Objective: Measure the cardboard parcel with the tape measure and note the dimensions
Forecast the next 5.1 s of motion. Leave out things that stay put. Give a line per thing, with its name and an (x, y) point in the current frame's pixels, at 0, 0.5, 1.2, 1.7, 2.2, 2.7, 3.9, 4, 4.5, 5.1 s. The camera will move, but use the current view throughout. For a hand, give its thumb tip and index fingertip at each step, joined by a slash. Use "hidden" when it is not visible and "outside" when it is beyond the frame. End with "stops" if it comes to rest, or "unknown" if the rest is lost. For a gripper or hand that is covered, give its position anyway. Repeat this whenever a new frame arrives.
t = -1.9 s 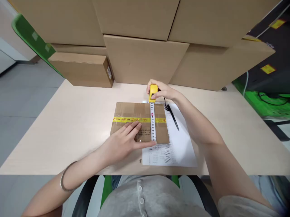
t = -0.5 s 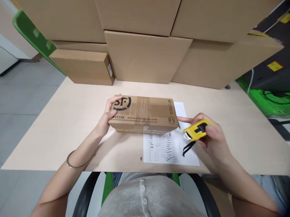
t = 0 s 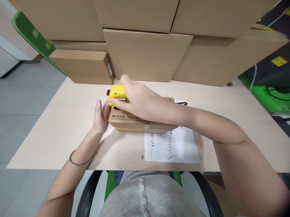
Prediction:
small taped cardboard parcel: (143, 117) (144, 113) (144, 113) (144, 117) (141, 123) stops
yellow tape measure: (118, 95) (186, 103) (186, 101) (117, 95) (140, 118) (144, 117) stops
black pen: (179, 122) (179, 122) (179, 122) (179, 122) (179, 122) (179, 122) (196, 117) stops
left hand: (98, 98)/(120, 98) (115, 103)/(121, 99) (114, 102)/(121, 96) (121, 131)/(119, 99) (122, 107)/(129, 111) (122, 107)/(128, 107) (121, 108)/(125, 108) stops
right hand: (111, 102)/(123, 96) (177, 109)/(184, 106) (176, 106)/(186, 104) (113, 100)/(119, 93) (133, 119)/(137, 110) (170, 107)/(181, 112) (173, 122)/(179, 122) stops

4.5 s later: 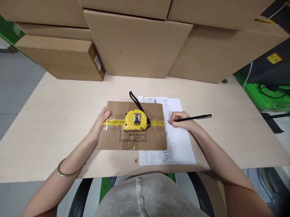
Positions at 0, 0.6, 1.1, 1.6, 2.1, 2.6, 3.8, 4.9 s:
yellow tape measure: (136, 121) (136, 121) (136, 121) (136, 121) (136, 121) (128, 114) (179, 120) (153, 118)
black pen: (192, 118) (192, 118) (192, 118) (173, 111) (173, 114) stops
left hand: (111, 109)/(116, 109) (111, 109)/(116, 110) (111, 109)/(116, 109) (110, 109)/(117, 107) (89, 110)/(111, 105) (93, 106)/(115, 109) (107, 120)/(114, 112) (116, 137)/(120, 122)
right hand: (168, 123)/(174, 123) (168, 123)/(174, 123) (168, 123)/(174, 122) (170, 114)/(180, 123) (153, 118)/(152, 107) (121, 126)/(122, 104) (174, 127)/(168, 115) (147, 133)/(150, 112)

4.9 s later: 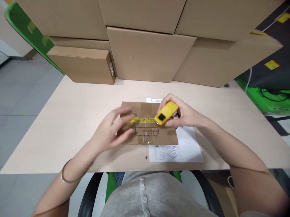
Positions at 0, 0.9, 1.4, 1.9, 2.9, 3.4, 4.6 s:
small taped cardboard parcel: (148, 124) (148, 124) (148, 124) (148, 124) (145, 120) stops
yellow tape measure: (166, 113) (163, 109) (162, 92) (162, 92) (184, 110) (202, 115) (190, 107)
left hand: (132, 130)/(136, 117) (150, 147)/(167, 141) (150, 145)/(167, 141) (150, 148)/(167, 141) (116, 100)/(132, 108) (115, 115)/(117, 103) (114, 109)/(116, 104)
right hand: (162, 126)/(163, 109) (163, 121)/(159, 105) (161, 98)/(157, 89) (162, 100)/(159, 90) (184, 102)/(185, 108) (196, 116)/(196, 103) (183, 116)/(190, 107)

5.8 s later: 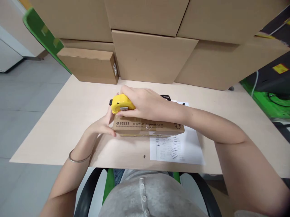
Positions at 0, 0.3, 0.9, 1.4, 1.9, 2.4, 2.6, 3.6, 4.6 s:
yellow tape measure: (122, 104) (145, 85) (147, 120) stops
black pen: (183, 113) (183, 113) (183, 113) (182, 114) (190, 104) (199, 123) (198, 119) stops
left hand: (115, 135)/(124, 109) (117, 117)/(122, 100) (125, 102)/(134, 110) (123, 104)/(131, 109) (127, 105)/(129, 105) (125, 104)/(132, 107) stops
right hand: (117, 114)/(123, 104) (135, 93)/(141, 75) (141, 122)/(147, 112) (179, 115)/(186, 123) (185, 108)/(183, 115) (174, 122)/(181, 123) stops

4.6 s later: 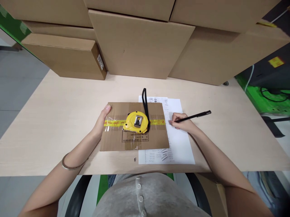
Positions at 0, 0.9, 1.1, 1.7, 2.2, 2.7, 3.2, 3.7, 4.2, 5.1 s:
yellow tape measure: (136, 122) (136, 122) (136, 122) (136, 122) (136, 122) (129, 125) (108, 119) (178, 116) (180, 116) (160, 148)
black pen: (192, 117) (191, 116) (191, 117) (172, 108) (169, 110) (162, 114) stops
left hand: (111, 105)/(121, 106) (111, 104)/(120, 106) (111, 104)/(120, 105) (107, 105)/(107, 95) (102, 112)/(116, 109) (99, 111)/(117, 107) (93, 110)/(115, 107) (107, 120)/(117, 110) (107, 119)/(116, 110) (137, 166)/(138, 143)
right hand: (167, 123)/(176, 123) (167, 122)/(175, 124) (167, 122)/(175, 124) (170, 115)/(176, 122) (146, 125)/(143, 103) (130, 134)/(118, 114) (105, 130)/(96, 121) (173, 124)/(171, 113) (174, 123)/(173, 111) (164, 148)/(152, 154)

